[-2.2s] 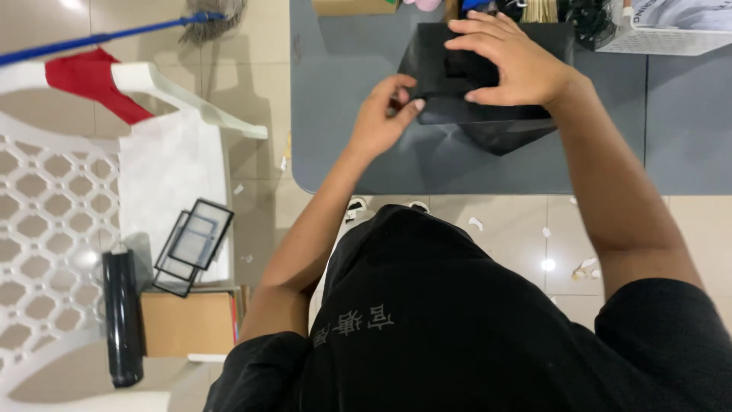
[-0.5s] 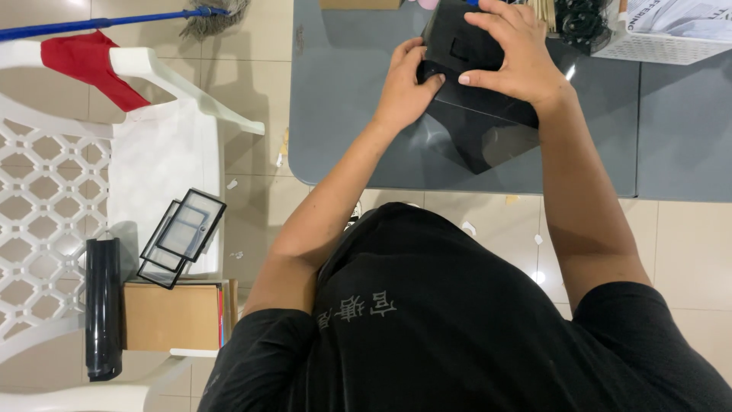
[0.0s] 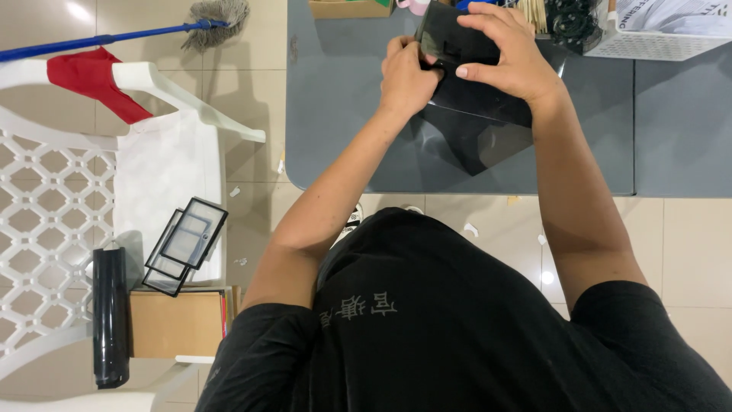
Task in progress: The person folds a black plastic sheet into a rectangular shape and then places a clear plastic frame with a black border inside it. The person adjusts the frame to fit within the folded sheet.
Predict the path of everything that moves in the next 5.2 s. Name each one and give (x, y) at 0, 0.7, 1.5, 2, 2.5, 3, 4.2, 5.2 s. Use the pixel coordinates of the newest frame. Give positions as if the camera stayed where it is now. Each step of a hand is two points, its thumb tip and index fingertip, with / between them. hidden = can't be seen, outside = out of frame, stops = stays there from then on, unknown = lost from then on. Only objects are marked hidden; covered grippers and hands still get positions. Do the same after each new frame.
left hand: (440, 74)/(427, 66) (439, 70)/(427, 62) (427, 62)/(428, 45) (436, 67)/(431, 39) (430, 65)/(431, 31) (434, 60)/(422, 32) (433, 63)/(419, 43) (449, 52)/(449, 45)
right hand: (461, 75)/(463, 22) (464, 76)/(464, 27) (462, 75)/(463, 30) (464, 80)/(464, 35) (464, 70)/(462, 38) (455, 70)/(455, 60) (450, 75)/(452, 56) (458, 56)/(471, 44)

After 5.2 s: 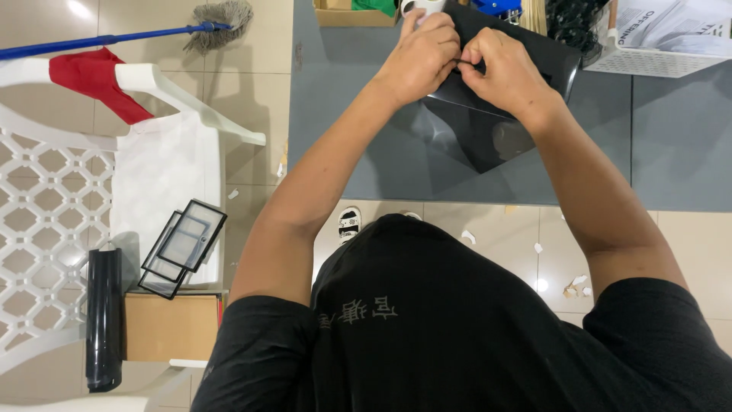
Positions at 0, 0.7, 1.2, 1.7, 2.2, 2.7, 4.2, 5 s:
left hand: (454, 62)/(455, 56) (451, 58)/(461, 52) (457, 64)/(459, 58) (462, 65)/(462, 61) (462, 69)/(467, 63) (459, 74)/(464, 69) stops
right hand: (462, 66)/(476, 55) (472, 72)/(480, 59) (474, 71)/(481, 60) (473, 73)/(481, 63) (473, 71)/(480, 57) (516, 48)/(530, 18) (465, 58)/(464, 49) (468, 58)/(469, 55)

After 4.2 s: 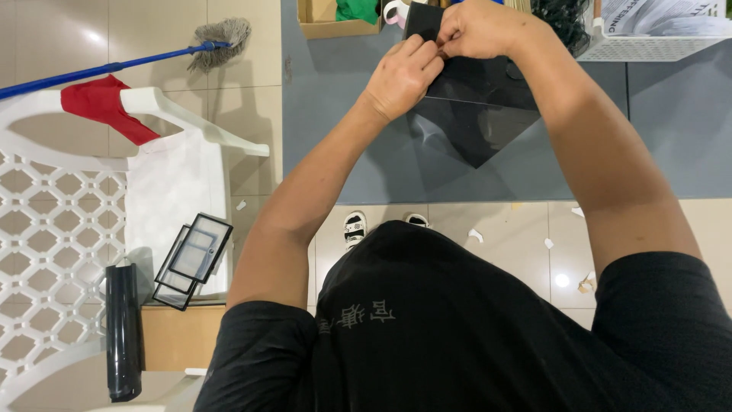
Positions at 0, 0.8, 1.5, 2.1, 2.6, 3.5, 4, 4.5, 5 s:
folded black plastic sheet: (476, 87) (475, 89) (475, 91) (477, 89) (476, 91) (476, 88) (445, 109) (437, 120) (433, 124)
left hand: (432, 70)/(437, 63) (434, 64)/(434, 60) (431, 60)/(432, 54) (429, 70)/(433, 64) (436, 67)/(439, 61) (439, 69)/(435, 61) (411, 105)/(414, 96) (393, 126)/(395, 116) (378, 109)/(372, 89)
right hand: (443, 54)/(442, 45) (445, 53)/(447, 50) (443, 56)/(444, 51) (443, 55)/(443, 51) (445, 58)/(446, 52) (443, 63)/(445, 58) (449, 124)/(455, 77) (437, 109)/(449, 57) (437, 96)/(453, 72)

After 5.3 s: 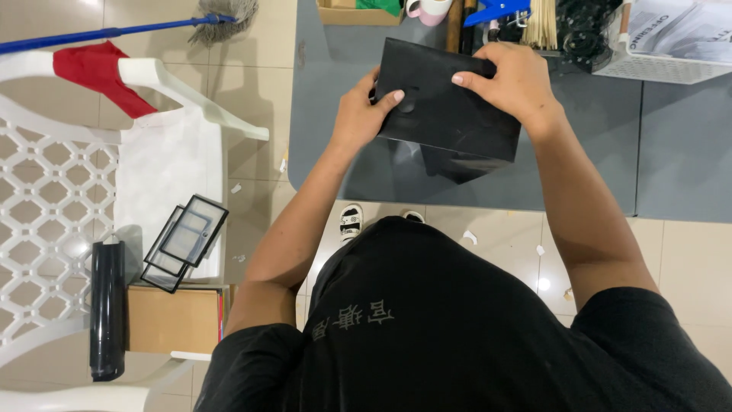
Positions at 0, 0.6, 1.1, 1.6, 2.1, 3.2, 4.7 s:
folded black plastic sheet: (451, 109) (462, 97) (466, 77) (476, 82) (441, 127) (396, 115) (402, 117)
left hand: (403, 94)/(383, 61) (367, 79)/(392, 78) (400, 61)/(393, 52) (402, 40)/(393, 63) (394, 41)/(369, 36) (376, 126)/(397, 125) (330, 130)/(338, 133)
right hand: (458, 80)/(478, 61) (530, 38)/(521, 50) (542, 29)/(549, 23) (529, 65)/(560, 33) (500, 59)/(507, 78) (480, 95)/(487, 100) (421, 120)/(436, 93)

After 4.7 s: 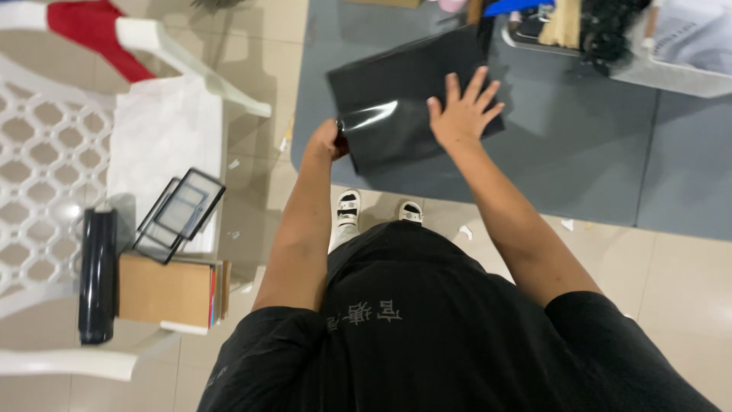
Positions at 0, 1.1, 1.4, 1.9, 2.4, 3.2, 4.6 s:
folded black plastic sheet: (409, 98) (309, 303) stops
clear frame with black border: (190, 204) (190, 204) (190, 204) (190, 204) (174, 285) (95, 309) (411, 203)
clear frame with black border: (169, 215) (169, 215) (169, 215) (169, 215) (71, 296) (78, 298) hidden
clear frame with black border: (160, 238) (160, 238) (160, 238) (160, 238) (224, 301) (239, 263) hidden
left hand: (333, 107)/(342, 111) (277, 230)/(247, 213) (237, 275)/(210, 261) (207, 306)/(179, 311) (162, 296)/(135, 321) (171, 313)/(130, 301) (369, 173)/(342, 139)
right hand: (428, 103)/(447, 75) (274, 224)/(262, 192) (236, 271)/(220, 243) (225, 299)/(221, 269) (226, 262)/(253, 237) (220, 274)/(227, 260) (452, 186)/(462, 171)

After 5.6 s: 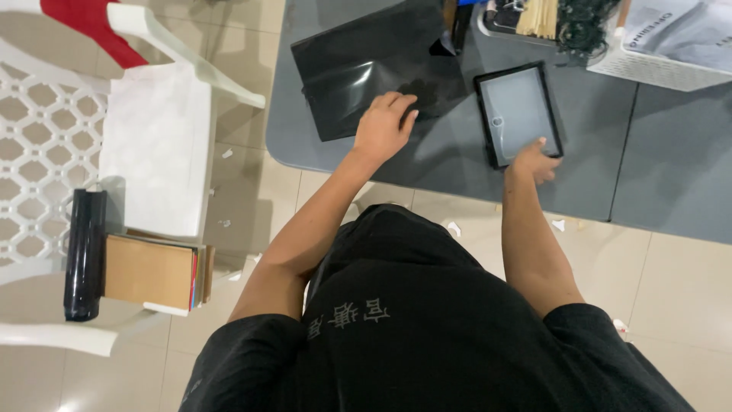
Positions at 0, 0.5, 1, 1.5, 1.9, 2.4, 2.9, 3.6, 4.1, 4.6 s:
folded black plastic sheet: (377, 69) (384, 65) (381, 67) (376, 66) (376, 66) (376, 66) (376, 66) (376, 66) (376, 66) (352, 87)
clear frame with black border: (518, 114) (549, 87) (521, 110) (504, 112) (490, 116) (485, 116) (507, 94) (501, 103) (499, 86) (453, 77)
left hand: (414, 115)/(414, 101) (325, 94)/(306, 86) (330, 90)/(316, 74) (371, 98)/(339, 59) (480, 149)/(465, 147) (476, 145)/(455, 123) (494, 131)/(489, 124) (471, 124)/(463, 120) (459, 114)/(460, 107) (336, 120)/(295, 115)
right hand: (541, 141)/(558, 160) (584, 124)/(596, 134) (551, 142)/(558, 157) (535, 142)/(542, 151) (513, 149)/(522, 156) (509, 152)/(504, 155) (500, 139)/(506, 125) (531, 136)/(538, 122) (523, 113)/(528, 108) (467, 91)/(468, 82)

